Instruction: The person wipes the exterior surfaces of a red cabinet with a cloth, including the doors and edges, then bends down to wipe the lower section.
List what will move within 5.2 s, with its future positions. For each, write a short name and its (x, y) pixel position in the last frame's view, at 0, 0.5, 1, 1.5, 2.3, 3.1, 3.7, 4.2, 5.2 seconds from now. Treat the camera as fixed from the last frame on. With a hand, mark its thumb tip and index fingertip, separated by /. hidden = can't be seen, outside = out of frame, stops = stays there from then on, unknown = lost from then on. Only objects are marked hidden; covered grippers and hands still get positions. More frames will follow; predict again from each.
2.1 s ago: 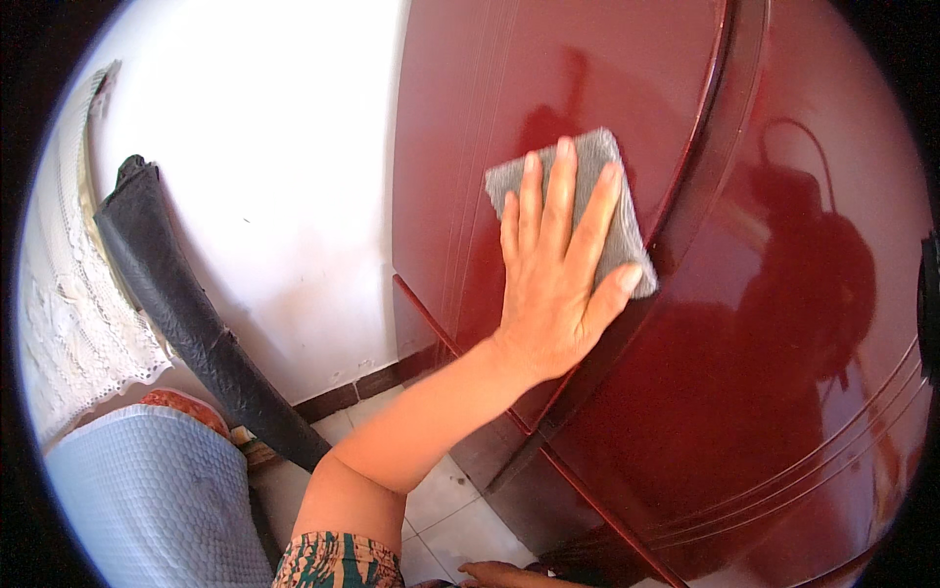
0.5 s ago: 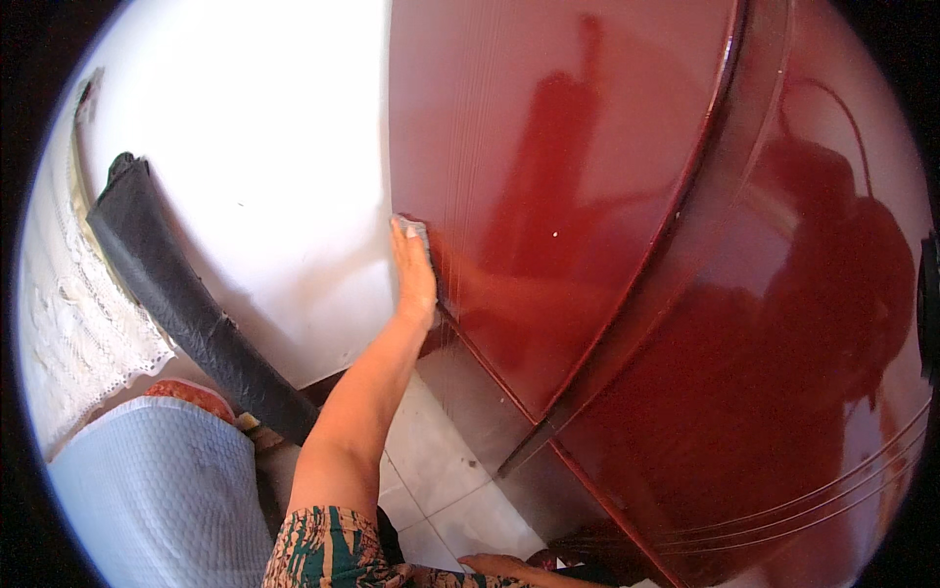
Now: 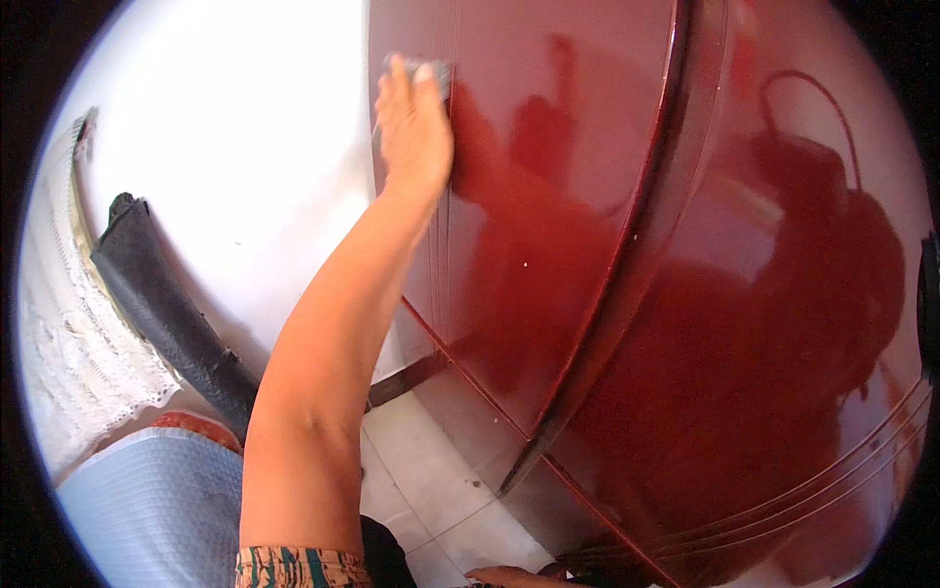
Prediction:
gray cleaning cloth: (416, 97) (507, 34) (403, 214) (471, 364) (407, 326) (489, 446) (427, 357) (504, 492) (447, 429)
left hand: (419, 88)/(392, 78) (550, 17)/outside (385, 173)/(372, 176) (483, 375)/(450, 344) (401, 302)/(395, 295) (507, 455)/(471, 439) (414, 336)/(423, 342) (486, 470)/(518, 469) (430, 410)/(445, 412)

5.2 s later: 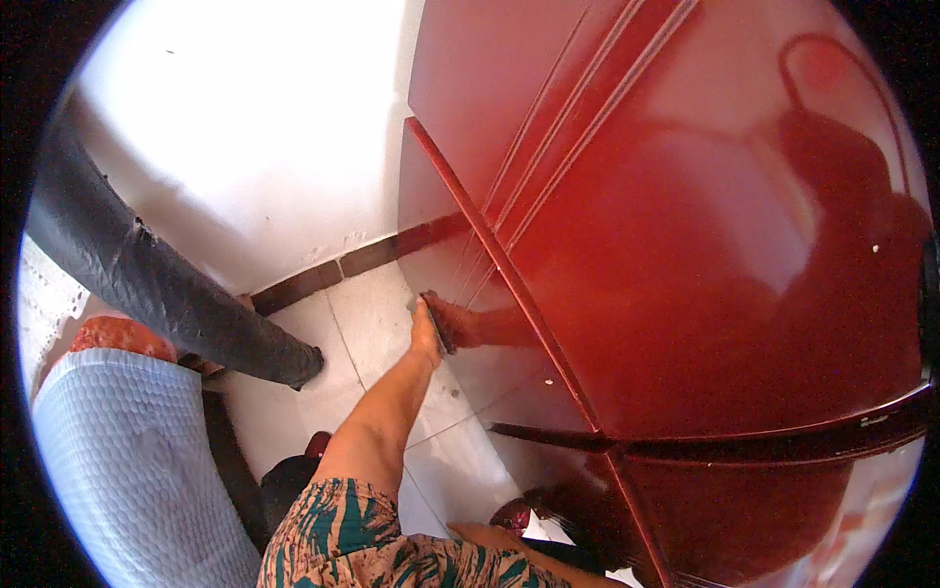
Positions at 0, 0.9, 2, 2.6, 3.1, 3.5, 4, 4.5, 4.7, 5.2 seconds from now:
gray cleaning cloth: (433, 322) (431, 401) (166, 501) (135, 520) (169, 452) (185, 401) (187, 403) (205, 501) (209, 522) (175, 531)
small wooden stool: hidden hidden (374, 564) (381, 576) (391, 580) (382, 535) (388, 534) (394, 533) (405, 544) (399, 562)
left hand: (417, 296)/(434, 299) (412, 381)/(421, 381) (130, 506)/(135, 493) (88, 511)/(89, 498) (123, 463)/(124, 442) (155, 391)/(170, 386) (155, 396)/(170, 387) (168, 499)/(185, 483) (163, 521)/(175, 502) (140, 531)/(144, 508)
right hand: (454, 537)/(447, 524) (404, 530)/(404, 510) outside outside outside (378, 525)/(381, 506) (376, 522)/(374, 503) (397, 533)/(389, 528) (399, 556)/(395, 557) (407, 576)/(401, 576)

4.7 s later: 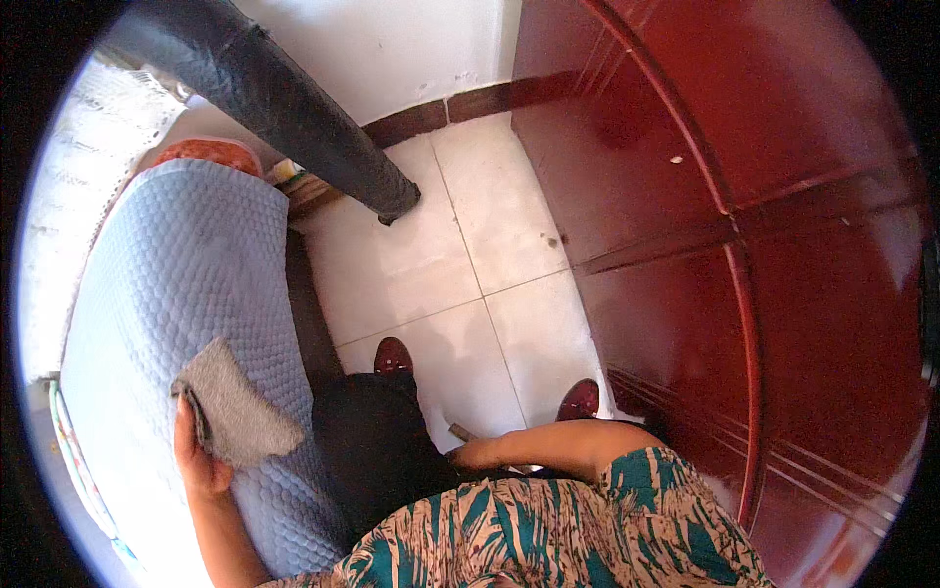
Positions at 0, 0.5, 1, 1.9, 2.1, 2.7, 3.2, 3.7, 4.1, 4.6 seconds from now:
gray cleaning cloth: (235, 404) (184, 415) (193, 299) (300, 280) (343, 320) (566, 350) (580, 310) (629, 353) (587, 353) (633, 320)
small wooden stool: (461, 444) (448, 464) (454, 464) hidden hidden hidden hidden hidden hidden hidden
left hand: (168, 404)/(191, 373) (133, 422)/(143, 385) (138, 320)/(140, 284) (250, 280)/(281, 257) (293, 314)/(325, 293) (560, 341)/(574, 331) (578, 293)/(593, 292) (633, 393)/(613, 317) (590, 336)/(597, 330) (626, 369)/(613, 287)
right hand: (451, 458)/(444, 456) (454, 486)/(444, 482) (453, 486)/(451, 485) (475, 473)/(470, 454) (474, 482)/(468, 459) (459, 477)/(457, 459) (466, 465)/(473, 464) (454, 469)/(452, 439) (456, 469)/(454, 438) (457, 466)/(459, 449)

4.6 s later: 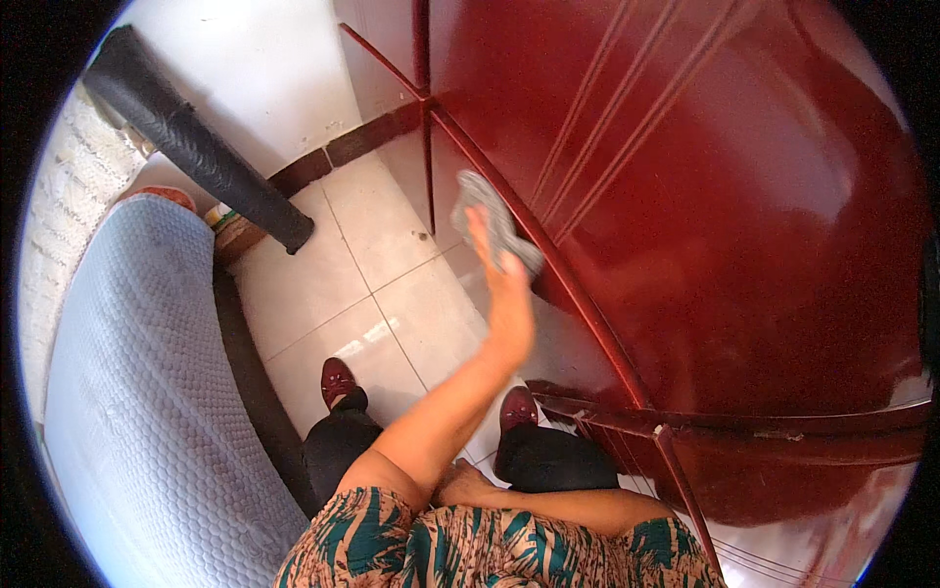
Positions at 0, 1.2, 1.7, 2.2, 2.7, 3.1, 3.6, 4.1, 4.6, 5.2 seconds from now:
gray cleaning cloth: (496, 225) (523, 337) (520, 373) (588, 362) (507, 151) (633, 365) (442, 66) outside outside hidden
left hand: (506, 258)/(473, 218) (547, 348)/(519, 331) (510, 338)/(550, 347) (615, 433)/(582, 351) (552, 204)/(482, 138) (639, 448)/(648, 363) (471, 64)/(425, 48) (747, 79)/outside unknown
right hand: (429, 497)/(425, 481) (424, 509)/(414, 486) (426, 507)/(418, 481) (426, 507)/(418, 499) (424, 485)/(421, 479) (419, 483)/(416, 478) (405, 463)/(401, 458) (412, 461)/(410, 459) (408, 458)/(408, 458) (406, 474)/(403, 470)

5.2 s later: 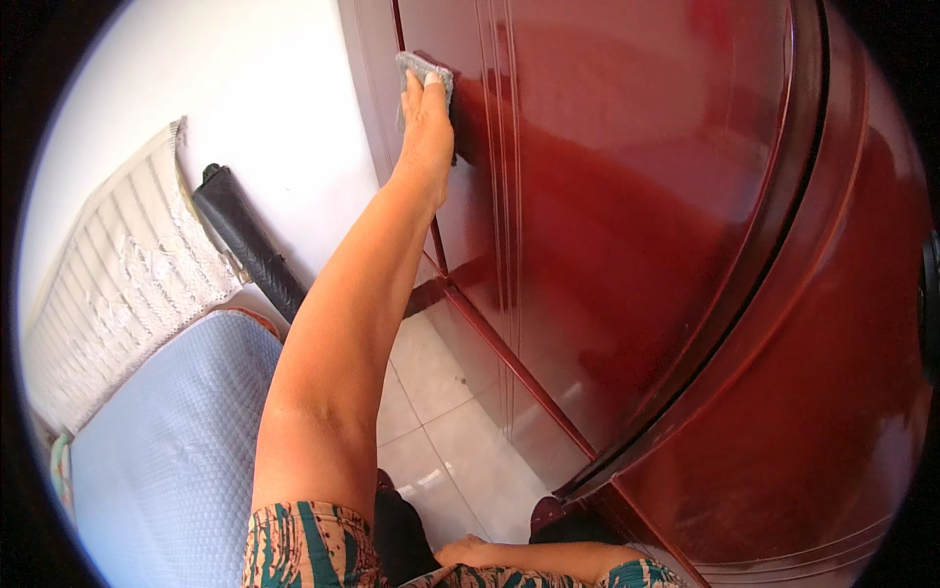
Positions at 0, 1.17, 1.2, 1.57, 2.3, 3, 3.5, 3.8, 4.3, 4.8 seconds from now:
gray cleaning cloth: (427, 96) (497, 432) (502, 432) (635, 321) (587, 366) (529, 224) (580, 121) (708, 53) (622, 268) (542, 196)
left hand: (439, 71)/(419, 70) (459, 420)/(491, 410) (461, 421)/(492, 411) (462, 425)/(497, 412) (472, 432)/(496, 425) (473, 435)/(494, 426) (472, 430)/(493, 422) (470, 430)/(490, 421) stops
right hand: (442, 566)/(441, 564) (516, 474)/(501, 446) (521, 465)/(507, 441) (659, 341)/(680, 312) (565, 428)/(558, 359) (522, 296)/(495, 238) (571, 205)/(529, 126) (650, 158)/(625, 35) (601, 360)/(568, 280) (530, 272)/(501, 204)

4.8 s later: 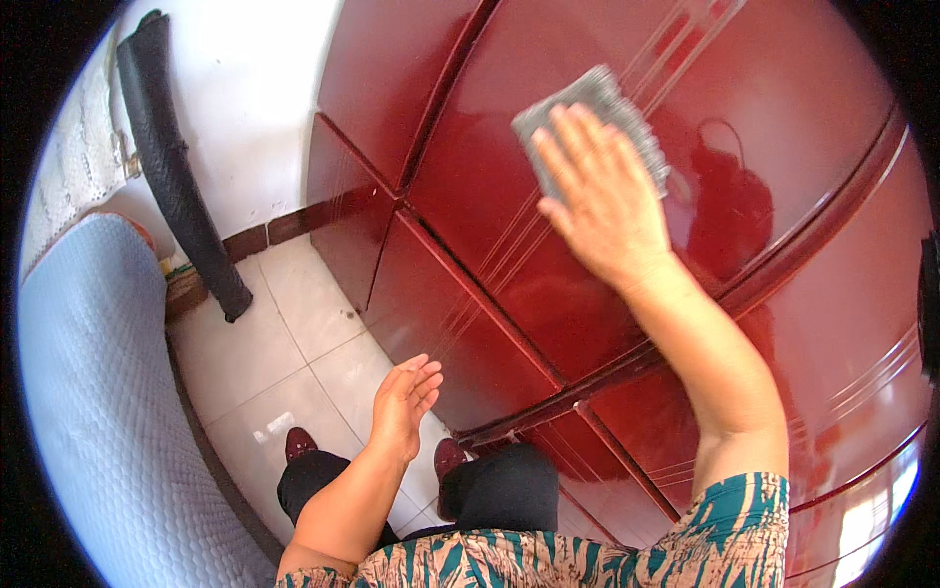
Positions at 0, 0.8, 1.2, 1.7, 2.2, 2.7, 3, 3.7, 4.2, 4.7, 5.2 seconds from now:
gray cleaning cloth: (590, 143) (537, 68) (471, 134) (493, 112) (493, 92) (465, 164) (510, 212) (643, 313) (633, 302) (534, 282) (530, 397)
small red cabinet door: (448, 331) (448, 331) (425, 315) (438, 314) (424, 326) (422, 325) (430, 320) (444, 322) stops
left hand: (414, 364)/(424, 358) (480, 367)/(465, 347) (504, 371)/(499, 322) (492, 360)/(504, 317) (485, 378)/(499, 330) (492, 376)/(503, 329) (494, 366)/(503, 318) (485, 353)/(469, 301) (485, 357)/(466, 299) (475, 352)/(458, 302) (468, 358)/(459, 311)
right hand: (546, 203)/(547, 133) (496, 109)/(490, 53) (451, 186)/(436, 138) (469, 170)/(453, 118) (465, 141)/(453, 93) (455, 219)/(434, 176) (499, 267)/(475, 216) (603, 351)/(609, 299) (592, 339)/(598, 282) (518, 318)/(504, 277) (524, 428)/(510, 399)

